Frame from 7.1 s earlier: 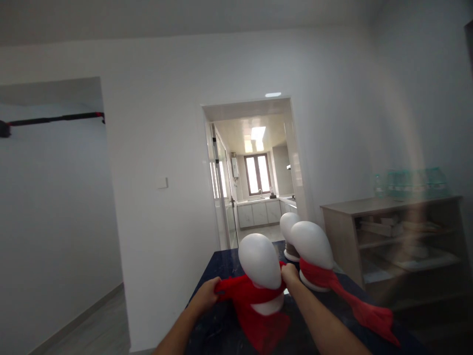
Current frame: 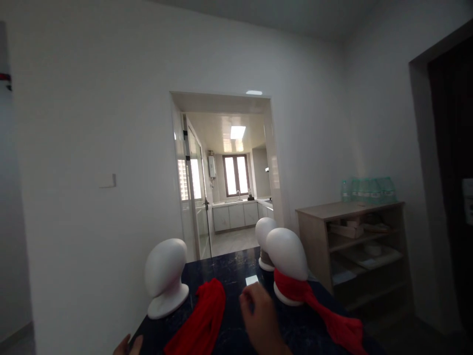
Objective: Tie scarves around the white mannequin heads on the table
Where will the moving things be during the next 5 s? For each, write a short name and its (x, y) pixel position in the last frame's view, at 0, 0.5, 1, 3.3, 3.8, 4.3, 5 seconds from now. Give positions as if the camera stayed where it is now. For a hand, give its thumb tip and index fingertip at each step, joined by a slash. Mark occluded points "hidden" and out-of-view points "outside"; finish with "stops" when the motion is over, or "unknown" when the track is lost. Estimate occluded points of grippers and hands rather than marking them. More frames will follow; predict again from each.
white mannequin head: (287, 261) (289, 262) (260, 279) (300, 252) hidden hidden (289, 282)
coral red scarf: (314, 303) (298, 290) (267, 335) outside (179, 337) outside (189, 341)
right hand: (249, 298)/(245, 300) (302, 289)/(300, 278) (260, 322)/(262, 305) (285, 282)/(294, 269) unknown

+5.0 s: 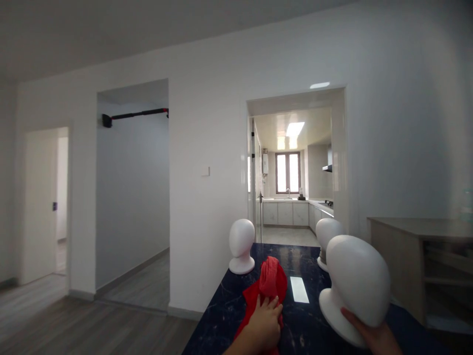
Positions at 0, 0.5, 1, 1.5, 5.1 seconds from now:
white mannequin head: (356, 286) (323, 272) (314, 279) (253, 270) (228, 269)
white mannequin head: (328, 237) (328, 237) (328, 237) (328, 237) (330, 249)
gray scarf: (323, 257) (323, 257) (323, 257) (323, 257) (341, 273)
left hand: (283, 328)/(285, 309) (271, 299)/(274, 307) (286, 320)/(288, 299) (259, 296)/(247, 281) (280, 288)/(279, 297)
right hand: (346, 308)/(358, 302) (318, 296)/(328, 285) (308, 301)/(320, 288) (283, 330)/(274, 284) (340, 266)/(344, 267)

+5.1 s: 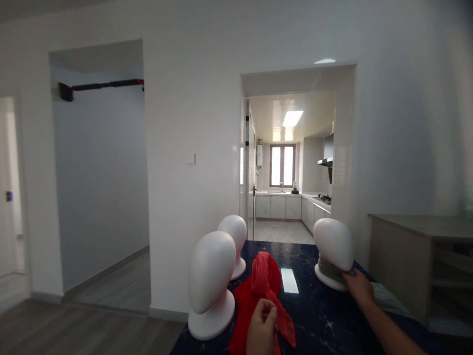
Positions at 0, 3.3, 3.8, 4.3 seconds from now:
white mannequin head: (333, 250) (336, 307) (329, 305) (365, 280)
gray scarf: (347, 280) outside outside (322, 316)
left hand: (278, 305)/(276, 314) (257, 292)/(260, 297) (298, 344)/(299, 333) (252, 244)/(251, 229)
right hand: (344, 270)/(347, 270) (404, 323)/(391, 318) outside/(357, 332) (362, 319)/(366, 303)

